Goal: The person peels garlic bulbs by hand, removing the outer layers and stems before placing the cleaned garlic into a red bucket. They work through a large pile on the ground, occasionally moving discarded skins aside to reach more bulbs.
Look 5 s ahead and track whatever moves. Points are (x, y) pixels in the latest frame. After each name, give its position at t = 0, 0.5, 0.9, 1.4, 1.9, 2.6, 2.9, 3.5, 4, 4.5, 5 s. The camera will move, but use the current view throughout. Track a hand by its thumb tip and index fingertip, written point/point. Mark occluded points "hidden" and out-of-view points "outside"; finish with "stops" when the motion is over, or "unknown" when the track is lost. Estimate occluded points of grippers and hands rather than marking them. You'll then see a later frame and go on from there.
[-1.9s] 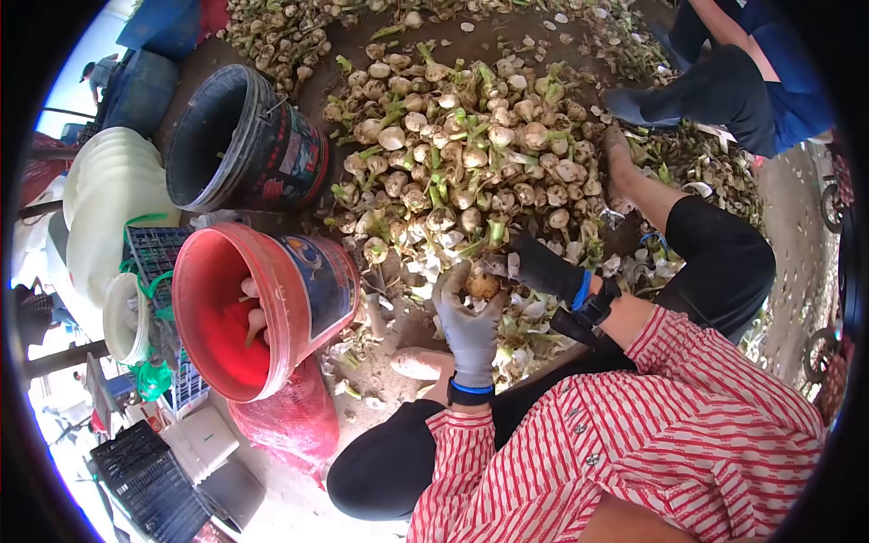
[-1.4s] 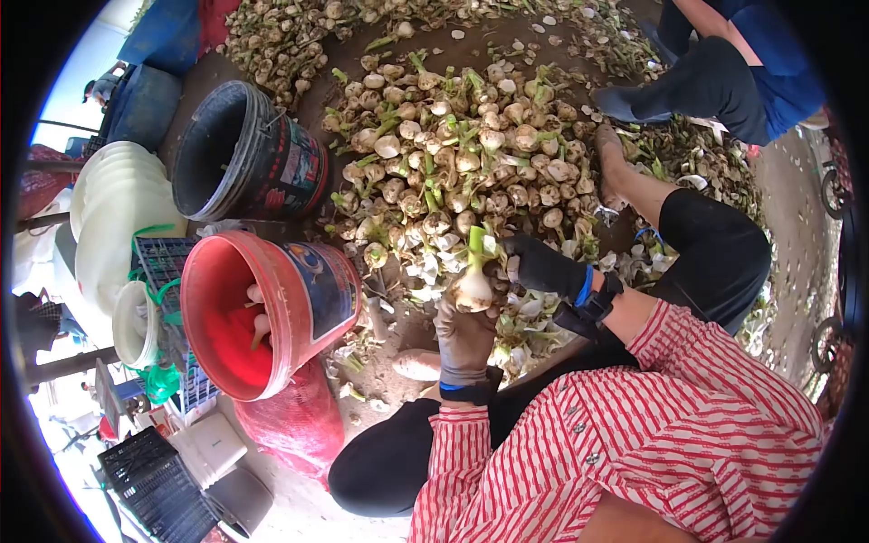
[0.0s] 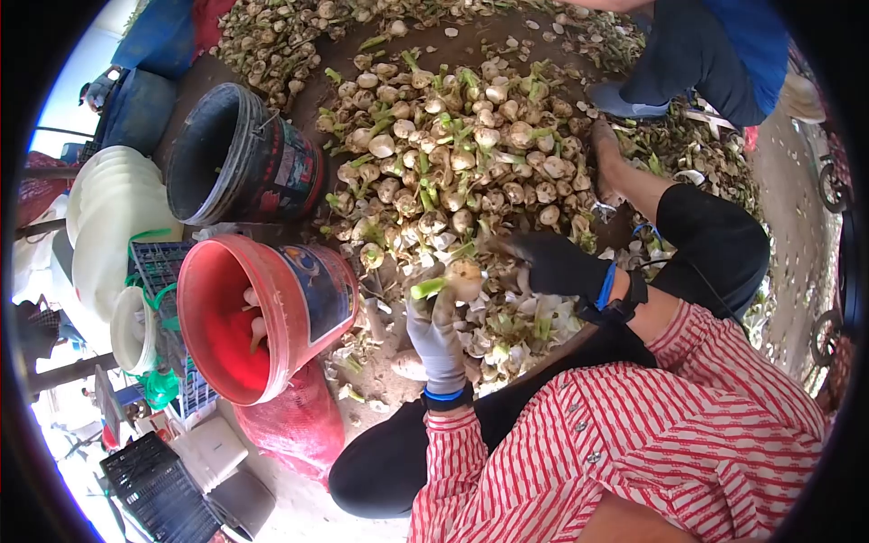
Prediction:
garlic bulb with green stem: (462, 281) (470, 297) (455, 302) (469, 308) (469, 313) (466, 316) (434, 304) (211, 324) hidden hidden hidden
garlic bulb with green stem: hidden hidden hidden hidden hidden hidden hidden hidden (471, 275) (484, 288) (472, 285)
left hand: (446, 290)/(442, 276) (448, 295)/(454, 283) (427, 302)/(433, 282) (460, 299)/(464, 296) (459, 297)/(463, 287) (469, 302)/(460, 282) (424, 307)/(449, 290) (339, 305)/(357, 276) (494, 276)/(451, 258) (500, 294)/(470, 269) (450, 289)/(484, 277)
right hand: (526, 282)/(497, 250) (497, 272)/(491, 265) (512, 294)/(492, 277) (500, 297)/(477, 278) (488, 291)/(466, 278) (487, 292)/(476, 289) (493, 301)/(473, 304) (541, 226)/(543, 219) (489, 259)/(483, 264) (493, 274)/(496, 267) (489, 274)/(489, 243)

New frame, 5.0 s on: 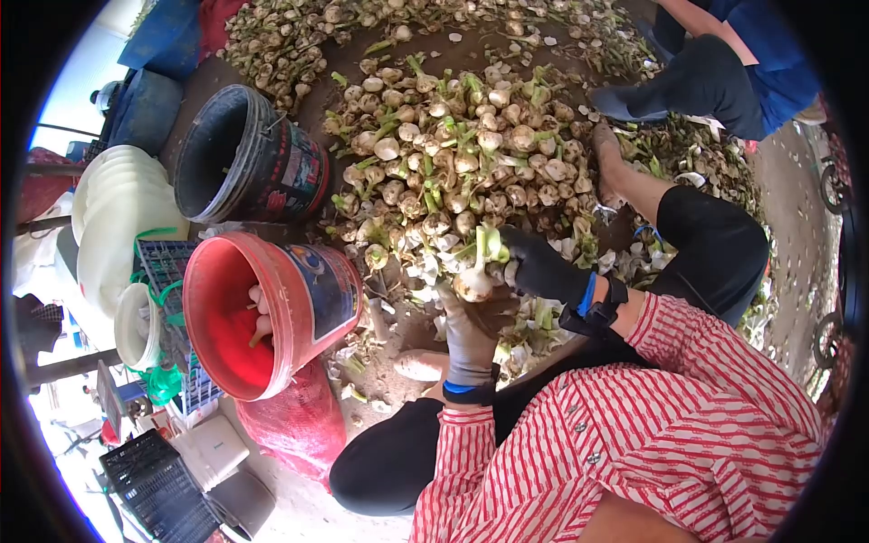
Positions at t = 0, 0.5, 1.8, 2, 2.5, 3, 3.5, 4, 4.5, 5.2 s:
garlic bulb with green stem: (474, 282) (473, 295) (453, 308) (426, 300) hidden hidden hidden hidden hidden hidden
garlic bulb with green stem: hidden hidden hidden hidden hidden (461, 263) (473, 273) (472, 274) (468, 283) (458, 281)
left hand: (452, 286)/(486, 275) (477, 314)/(477, 283) (450, 296)/(455, 285) (415, 301)/(429, 286) (423, 269)/(432, 251) (480, 276)/(451, 255) (486, 283)/(459, 264) (487, 281)/(460, 262) (453, 290)/(467, 270) (421, 287)/(469, 269)
right hand: (491, 272)/(491, 242) (506, 255)/(491, 253) (488, 291)/(469, 260) (499, 333)/(469, 320) (531, 176)/(526, 166) (483, 238)/(475, 229) (482, 258)/(475, 252) (486, 259)/(480, 253) (497, 267)/(488, 262) (486, 270)/(476, 256)

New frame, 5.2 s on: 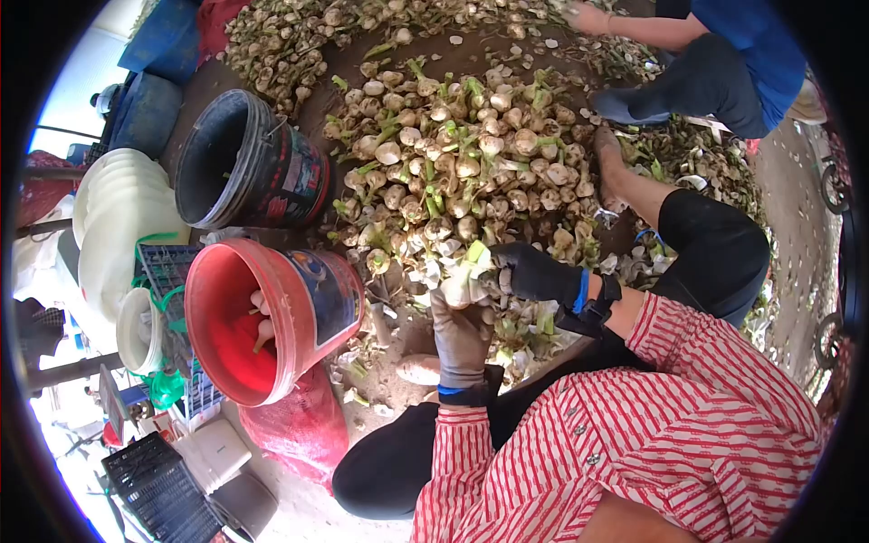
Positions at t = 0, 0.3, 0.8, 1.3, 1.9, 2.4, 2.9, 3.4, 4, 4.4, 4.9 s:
garlic bulb with green stem: (460, 289) (463, 304) (441, 315) (318, 310) hidden hidden hidden hidden hidden hidden hidden
garlic bulb with green stem: hidden hidden hidden hidden (504, 253) (482, 288) (481, 294) (466, 294) (475, 285) (454, 299) (462, 289)
left hand: (423, 295)/(471, 277) (459, 313)/(473, 286) (427, 306)/(444, 288) (329, 324)/(343, 294) (473, 281)/(474, 269) (501, 290)/(469, 270) (473, 305)/(481, 283) (459, 291)/(472, 279) (475, 290)/(466, 277) (431, 300)/(451, 282) (439, 291)/(447, 281)
right hand: (487, 278)/(478, 263) (507, 266)/(489, 271) (497, 321)/(496, 321) (533, 331)/(529, 320) (522, 263)/(505, 239) (482, 282)/(487, 270) (499, 279)/(490, 265) (507, 280)/(493, 275) (504, 269)/(496, 263) (508, 294)/(493, 299) (492, 289)/(475, 262)

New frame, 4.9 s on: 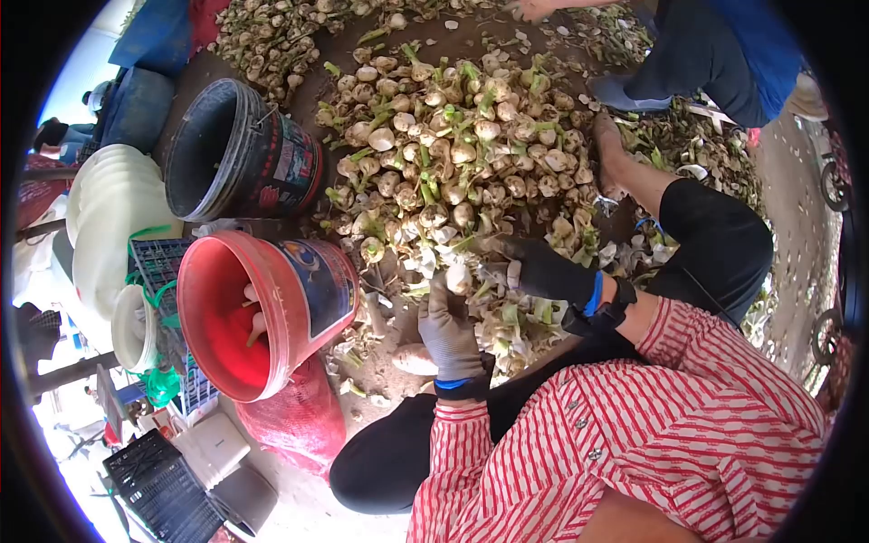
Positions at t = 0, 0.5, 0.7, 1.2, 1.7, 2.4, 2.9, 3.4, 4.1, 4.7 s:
garlic bulb with green stem: (459, 278) (462, 287) (469, 291) (219, 320) hidden hidden hidden hidden hidden hidden
garlic bulb with green stem: hidden hidden hidden hidden (483, 267) (472, 275) (476, 265) (436, 291) (331, 297) hidden
left hand: (434, 281)/(443, 270) (443, 277)/(448, 285) (446, 278)/(453, 284) (317, 316)/(338, 283) (505, 274)/(468, 250) (442, 279)/(476, 263) (474, 281)/(459, 262) (419, 300)/(438, 281) (330, 310)/(342, 283) (434, 265)/(453, 243)
right hand: (490, 278)/(472, 250) (498, 278)/(470, 259) (494, 287)/(473, 277) (558, 232)/(551, 220) (492, 252)/(485, 243) (504, 261)/(491, 237) (514, 251)/(505, 252) (532, 278)/(514, 274) (538, 297)/(517, 281) (581, 228)/(571, 209)

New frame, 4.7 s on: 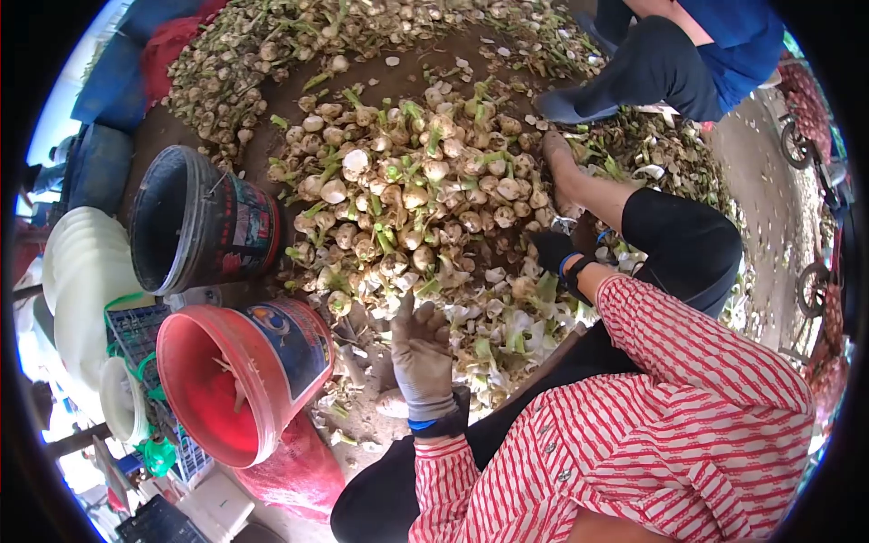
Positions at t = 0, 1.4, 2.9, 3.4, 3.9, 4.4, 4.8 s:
garlic bulb with green stem: hidden (428, 309) (438, 334) (426, 336) (443, 342) (400, 361) (398, 332)
left hand: (394, 324)/(409, 300) (456, 315)/(420, 296) (405, 338)/(441, 318) (407, 344)/(418, 314) (440, 334)/(434, 325) (405, 353)/(419, 335) (373, 344)/(380, 324)
right hand: (540, 252)/(528, 234) (444, 297)/(439, 295) (463, 309)/(448, 302) (464, 313)/(449, 307) (467, 313)/(461, 308) (469, 339)/(460, 348) (518, 244)/(504, 234)

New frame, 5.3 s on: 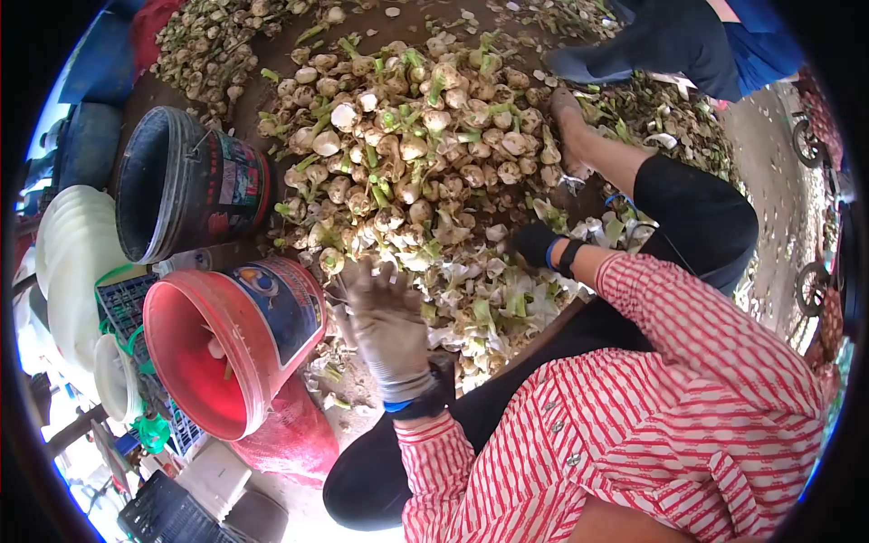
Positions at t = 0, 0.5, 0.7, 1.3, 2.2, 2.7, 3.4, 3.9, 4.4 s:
large garlic bulb with green stem: hidden (449, 260) (459, 265) (455, 275) (431, 284) (435, 276) (455, 294) (427, 301) (391, 303)
left hand: (349, 293)/(364, 264) (476, 272)/(433, 242) (479, 282)/(437, 245) (475, 291)/(439, 255) (397, 289)/(440, 265) (414, 287)/(408, 262) (478, 315)/(429, 249) (440, 284)/(422, 273) (359, 302)/(387, 283)
right hand: (527, 252)/(514, 246) (478, 251)/(467, 253) (461, 248)/(450, 229) (462, 254)/(452, 242) (453, 259)/(454, 243) (474, 251)/(460, 240) (483, 271)/(472, 251) (477, 308)/(466, 303) (537, 279)/(519, 261)

